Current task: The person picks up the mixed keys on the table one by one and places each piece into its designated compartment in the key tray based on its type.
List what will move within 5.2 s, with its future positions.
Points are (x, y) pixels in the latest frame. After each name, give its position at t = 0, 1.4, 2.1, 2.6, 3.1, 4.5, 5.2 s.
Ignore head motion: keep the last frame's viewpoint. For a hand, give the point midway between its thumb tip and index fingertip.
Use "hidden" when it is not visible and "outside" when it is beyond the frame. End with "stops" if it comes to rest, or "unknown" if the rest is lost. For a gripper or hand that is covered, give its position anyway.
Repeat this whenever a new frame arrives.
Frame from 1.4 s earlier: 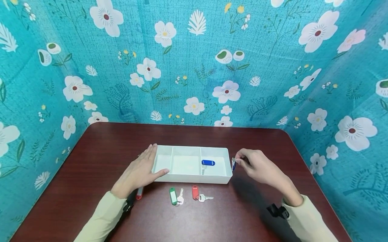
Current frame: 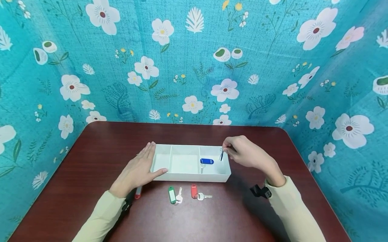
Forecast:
key with blue tag: (222, 154) (213, 153) (211, 153) (212, 155) (210, 157) (210, 159) (208, 161)
right hand: (228, 152) (220, 150) (218, 149) (217, 152) (214, 153) (212, 155) (213, 158)

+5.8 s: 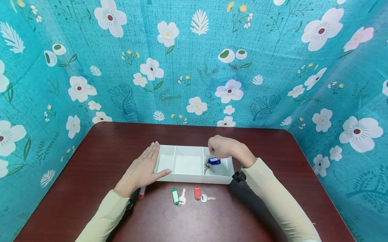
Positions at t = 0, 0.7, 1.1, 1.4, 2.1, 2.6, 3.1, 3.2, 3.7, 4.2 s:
right hand: (218, 155) (220, 157) (219, 158) (218, 159) (213, 165) (211, 168) (211, 176) (211, 177) (209, 187) (207, 193)

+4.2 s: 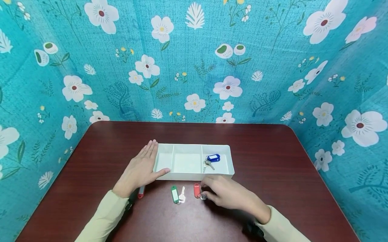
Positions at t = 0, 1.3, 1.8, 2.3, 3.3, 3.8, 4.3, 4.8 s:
right hand: (205, 193) (202, 195) (203, 195) (204, 196) (205, 199) (204, 200) (209, 201) (209, 199)

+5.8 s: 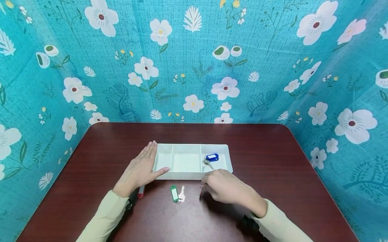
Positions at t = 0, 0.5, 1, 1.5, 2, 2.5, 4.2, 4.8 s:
key with red tag: (202, 192) (200, 188) (196, 180) (195, 172) (194, 165) (191, 161) (182, 152) (182, 152)
right hand: (210, 188) (206, 181) (203, 175) (199, 169) (198, 163) (196, 158) (188, 146) (186, 146)

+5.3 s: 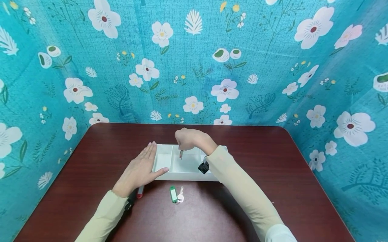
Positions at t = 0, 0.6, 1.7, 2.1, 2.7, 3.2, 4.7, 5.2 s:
right hand: (184, 150) (185, 153) (182, 153) (182, 154) (187, 156) (192, 158) (205, 157) (214, 156)

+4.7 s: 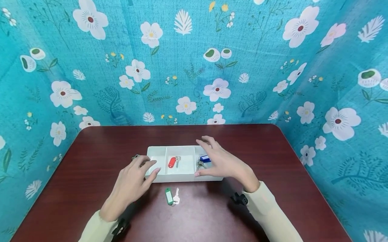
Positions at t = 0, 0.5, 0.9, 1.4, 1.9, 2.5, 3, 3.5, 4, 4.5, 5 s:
left hand: (160, 168) (163, 177) (166, 185) (170, 194) (172, 197) (177, 203) (180, 202) stops
right hand: (199, 157) (208, 156) (211, 158) (213, 157) unknown

